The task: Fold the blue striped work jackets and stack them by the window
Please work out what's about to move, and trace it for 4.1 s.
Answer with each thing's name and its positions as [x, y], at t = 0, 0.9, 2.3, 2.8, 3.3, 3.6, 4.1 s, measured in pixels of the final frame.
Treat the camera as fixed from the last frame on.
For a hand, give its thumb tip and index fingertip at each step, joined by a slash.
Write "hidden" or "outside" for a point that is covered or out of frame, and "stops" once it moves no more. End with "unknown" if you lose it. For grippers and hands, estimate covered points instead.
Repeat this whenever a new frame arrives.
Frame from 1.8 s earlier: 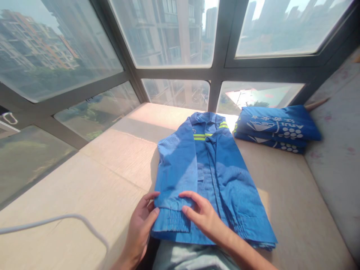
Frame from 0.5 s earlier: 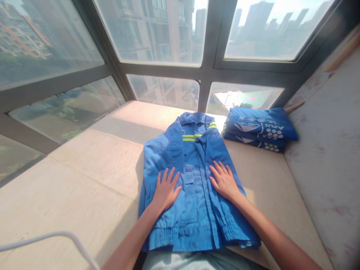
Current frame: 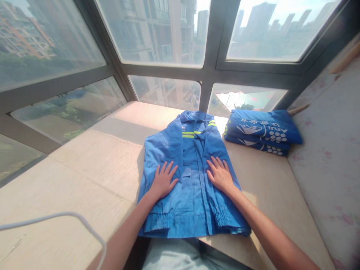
left hand: [176, 180]/[178, 168] [157, 231]/[174, 209] [147, 149]/[142, 149] unknown

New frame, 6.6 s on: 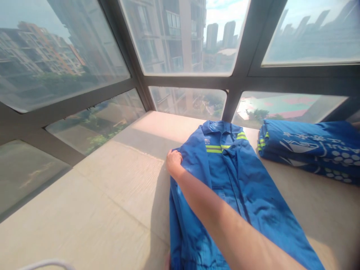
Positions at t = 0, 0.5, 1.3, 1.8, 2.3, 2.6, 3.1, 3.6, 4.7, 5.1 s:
blue work jacket with yellow stripes: [225, 194] [238, 194] [246, 199] [243, 195] [245, 207] [245, 208] [237, 202] [235, 200] stops
right hand: [169, 156]/[171, 151] [210, 145]/[210, 137] [226, 150]/[230, 138] [216, 157]/[216, 148] [239, 153]/[235, 146] [258, 176]/[252, 165] [236, 171]/[234, 164] [232, 150]/[229, 148] [235, 160]/[229, 153] [233, 160]/[231, 153]

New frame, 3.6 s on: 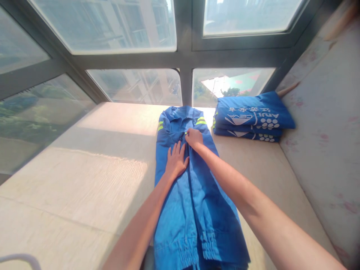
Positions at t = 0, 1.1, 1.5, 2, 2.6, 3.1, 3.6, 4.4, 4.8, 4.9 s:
left hand: [188, 157]/[185, 145] [185, 146]/[186, 136] [184, 146]/[183, 135] [184, 146]/[185, 137] [173, 129]/[172, 120] [169, 124]/[168, 119] [171, 133]/[169, 128] [178, 123]/[179, 122] [178, 125]/[180, 124] [179, 127]/[183, 127]
right hand: [188, 135]/[187, 134] [190, 145]/[185, 139] [188, 145]/[187, 138] [187, 145]/[185, 138] [188, 153]/[186, 145] stops

